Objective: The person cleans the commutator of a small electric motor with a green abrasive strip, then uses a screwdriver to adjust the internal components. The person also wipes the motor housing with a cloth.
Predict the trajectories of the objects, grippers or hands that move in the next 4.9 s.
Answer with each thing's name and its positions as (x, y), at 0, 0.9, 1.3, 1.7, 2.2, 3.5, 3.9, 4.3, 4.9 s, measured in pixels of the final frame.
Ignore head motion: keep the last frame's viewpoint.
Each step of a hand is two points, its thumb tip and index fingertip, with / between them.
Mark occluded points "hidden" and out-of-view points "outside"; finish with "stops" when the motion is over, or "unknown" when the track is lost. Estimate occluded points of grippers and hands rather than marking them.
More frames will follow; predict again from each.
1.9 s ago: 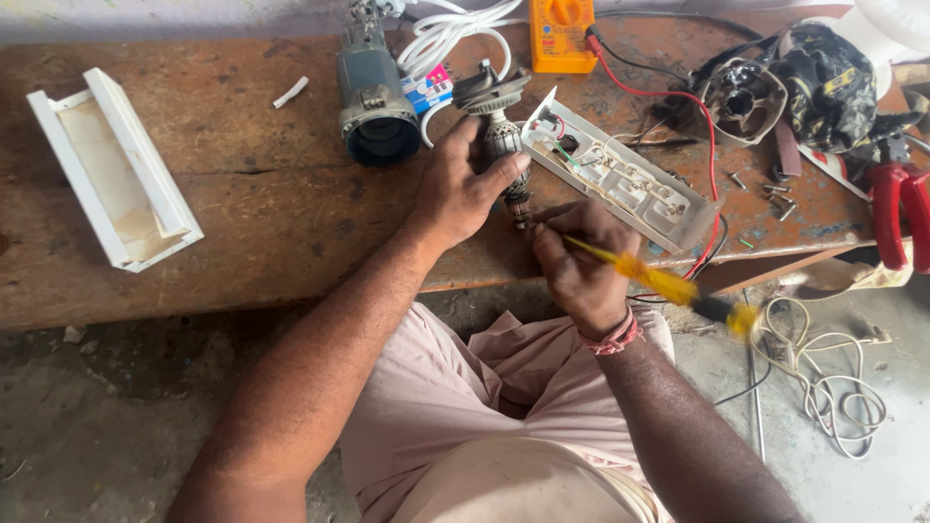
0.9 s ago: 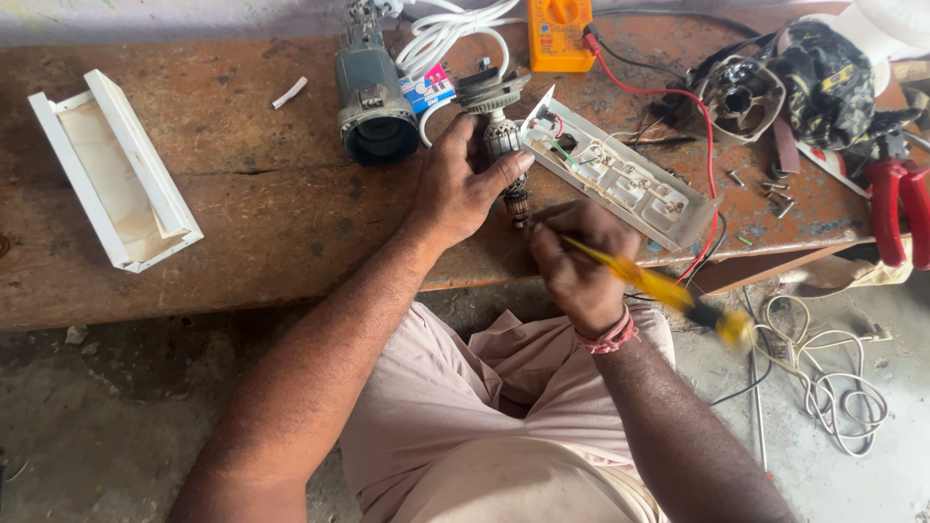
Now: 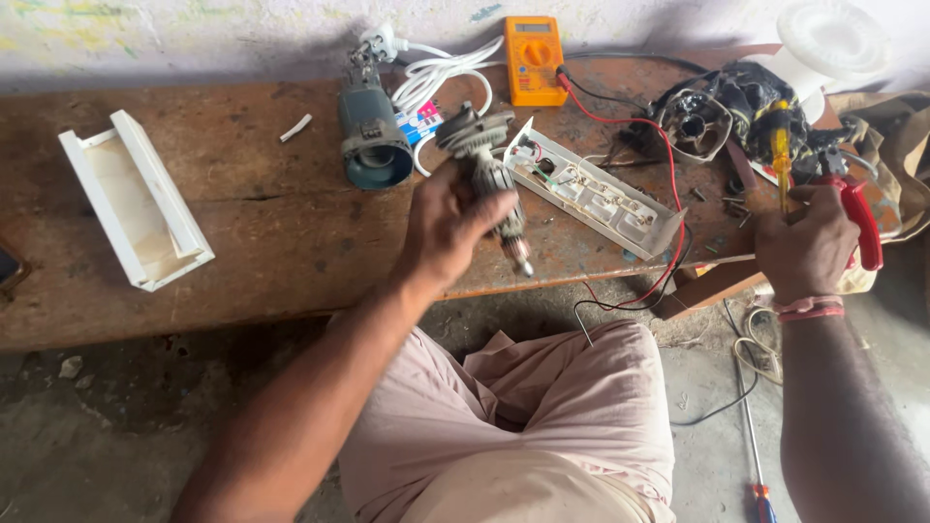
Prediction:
motor armature with round end plate: (491, 182) (458, 225) (465, 219) (466, 221) (484, 227) (504, 216) (491, 203) (470, 192) (471, 197)
green and maroon abrasive strip: (740, 164) (740, 164) (740, 164) (740, 164) (740, 164) (740, 164) (740, 164) (760, 160) (803, 151)
left hand: (515, 198)/(509, 176) (472, 221)/(463, 220) (484, 228)/(466, 214) (490, 230)/(472, 216) (507, 252)/(493, 227) (499, 251)/(507, 252) (500, 180)/(527, 173) (485, 172)/(501, 175) (488, 174)/(504, 172)
right hand: (781, 214)/(794, 207) (510, 260)/(524, 225) (538, 243)/(537, 235) (528, 263)/(539, 252) (554, 240)/(551, 245) (558, 223)/(561, 218) (563, 231)/(576, 217) (731, 141)/(758, 135) (787, 160)/(799, 133)

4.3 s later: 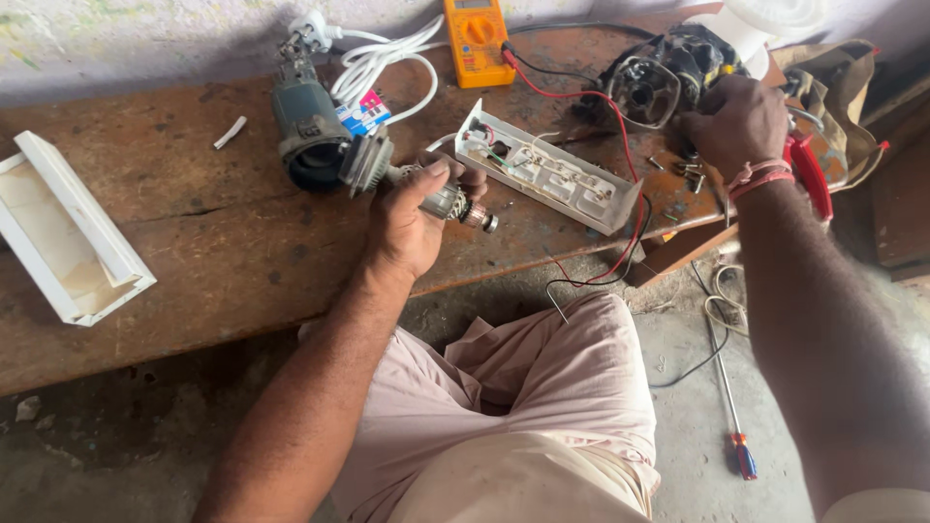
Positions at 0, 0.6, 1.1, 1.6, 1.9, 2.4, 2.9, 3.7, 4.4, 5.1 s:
motor armature with round end plate: (426, 190) (428, 196) (422, 194) (424, 200) (431, 207) (440, 211) (438, 182) (483, 171) (470, 178) (480, 171)
green and maroon abrasive strip: (717, 135) (751, 124) (524, 216) (476, 252) (470, 262) (468, 286) (475, 271) (484, 250) stops
left hand: (439, 169)/(456, 170) (442, 171)/(460, 167) (437, 174)/(451, 167) (439, 183)/(448, 185) (452, 204)/(457, 204) (481, 231)/(478, 224) (493, 166)/(480, 169) (500, 190)/(498, 129) (526, 205)/(487, 145) (508, 200)/(502, 158)
right hand: (686, 117)/(711, 109) (737, 133)/(747, 105) (511, 214)/(516, 197) (489, 261)/(482, 233) (470, 253)/(475, 222) (484, 275)/(475, 277) (478, 242)/(487, 228) (495, 231)/(486, 240) (484, 239)/(481, 223) (493, 240)/(484, 242)

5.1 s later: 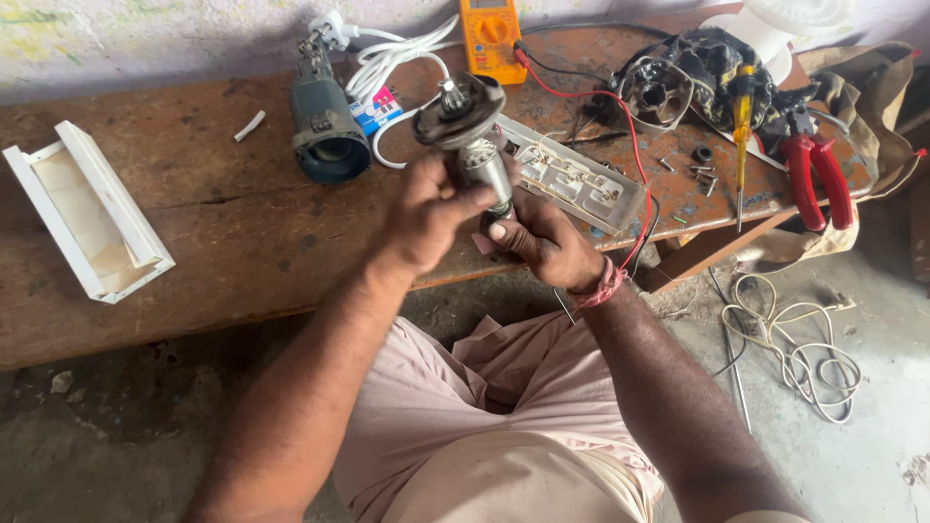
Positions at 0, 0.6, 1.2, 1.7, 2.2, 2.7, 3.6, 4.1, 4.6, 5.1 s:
left hand: (504, 188)/(502, 147) (516, 187)/(476, 132) (491, 188)/(494, 125) (507, 186)/(492, 137) (520, 179)/(492, 136) (523, 189)/(489, 137) (517, 185)/(487, 127) (507, 199)/(493, 142) (478, 192)/(489, 139) (496, 188)/(498, 142)

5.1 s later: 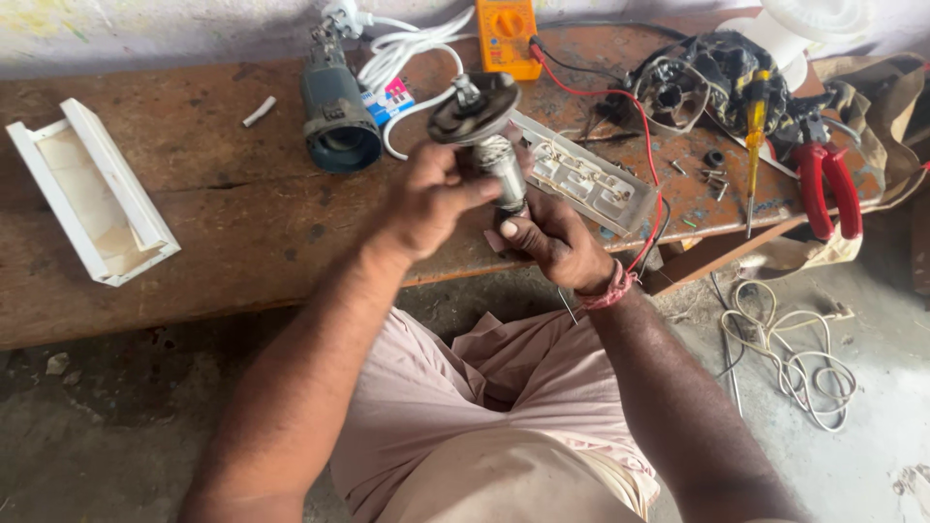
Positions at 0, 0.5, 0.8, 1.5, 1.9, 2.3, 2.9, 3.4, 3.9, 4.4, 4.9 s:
motor armature with round end plate: (494, 157) (498, 156) (494, 158) (492, 154) (469, 157) (443, 169) (443, 173) (445, 171) (448, 172) (451, 175) (456, 176)
green and maroon abrasive strip: (496, 240) (496, 243) (499, 242) (494, 237) (516, 226) (540, 215) (657, 159) (790, 95) stops
left hand: (516, 186)/(517, 139) (537, 182)/(509, 133) (508, 187)/(516, 134) (514, 190)/(510, 123) (515, 178)/(479, 120) (449, 175)/(453, 163) (450, 179)/(445, 163) (453, 185)/(441, 160) (457, 185)/(442, 157) (460, 191)/(451, 163) (468, 196)/(462, 173)
right hand: (508, 226)/(501, 233) (510, 226)/(504, 230) (509, 225)/(506, 236) (505, 223)/(500, 230) (493, 230)/(489, 208) (537, 237)/(552, 206) (785, 87)/(824, 39) (494, 216)/(504, 197) (503, 203)/(512, 196) (521, 196)/(518, 199) (523, 202)/(527, 206)

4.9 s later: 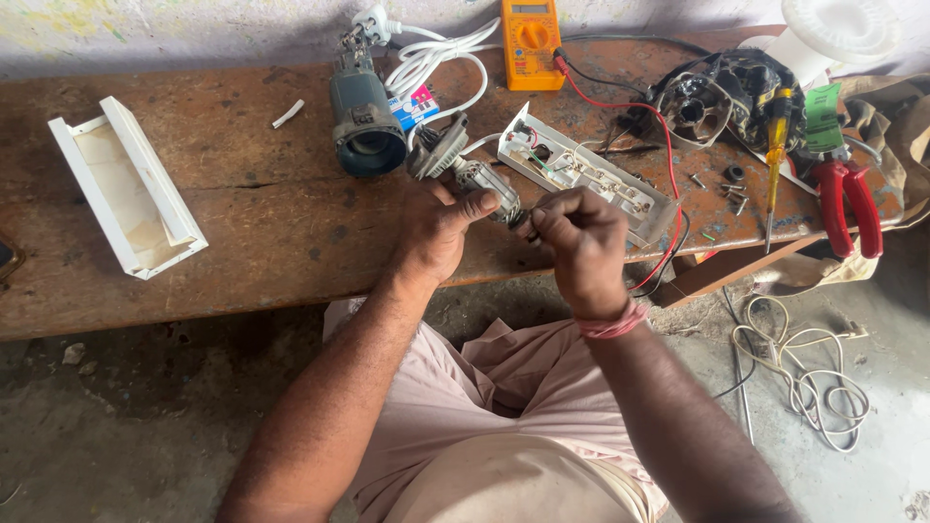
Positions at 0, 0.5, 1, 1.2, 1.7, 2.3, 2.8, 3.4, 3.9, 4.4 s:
motor armature with round end plate: (477, 180) (513, 189) (510, 192) (504, 195) (474, 187) stops
dark patterned cloth: (751, 90) (751, 90) (751, 90) (751, 90) (751, 90) (751, 90) (736, 79) (757, 38) (747, 46) (801, 32)
left hand: (490, 200)/(484, 178) (513, 232)/(507, 181) (443, 140)/(442, 146) (345, 68)/(323, 52) (336, 95)/(321, 84) (327, 93)/(327, 93) (316, 87)/(325, 96) (317, 91)/(328, 104) stops
right hand: (544, 207)/(547, 212) (569, 236)/(578, 162) (525, 245)/(555, 193) (519, 249)/(551, 196) (478, 245)/(510, 181) (577, 184)/(653, 138) (743, 105)/(728, 73) (778, 32)/(768, 25) (760, 67)/(804, 30) (858, 33)/(867, 24)

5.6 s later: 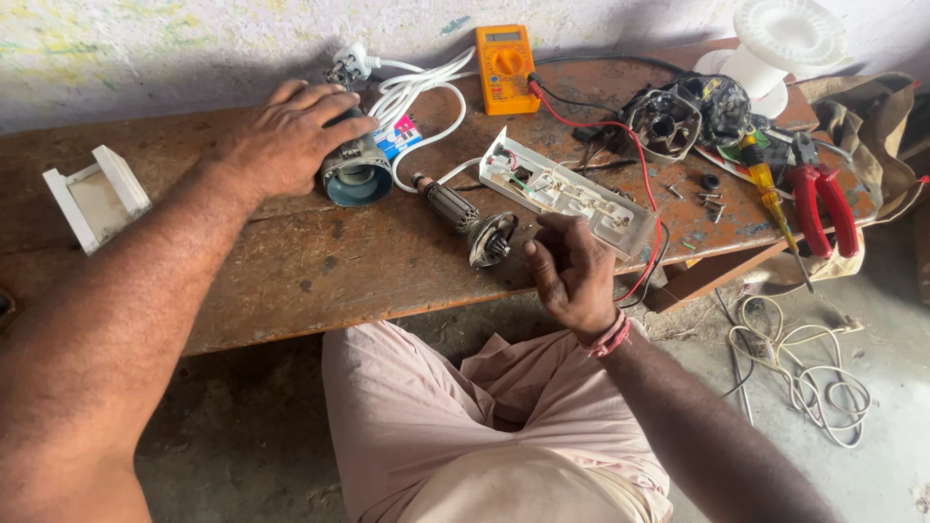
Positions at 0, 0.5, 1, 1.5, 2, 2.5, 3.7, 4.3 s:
blue-grey motor housing: (350, 154) (369, 150) (333, 182) (357, 193) (353, 183) stops
metal gear housing: (664, 125) (664, 125) (664, 125) (664, 125) (664, 125) (664, 125) (650, 119) (639, 115)
left hand: (321, 180)/(374, 123) (382, 170)/(379, 112) (347, 218)/(347, 145) (358, 222)/(356, 158) (321, 185)/(312, 134) (305, 183)/(304, 130) (310, 163)/(303, 130) (482, 269)/(512, 193)
right hand: (532, 241)/(543, 220) (528, 241)/(538, 223) (521, 245)/(535, 226) (528, 243)/(538, 229) (528, 240)/(539, 226) (559, 231)/(560, 216) (639, 158)/(648, 77) (623, 164)/(658, 78)

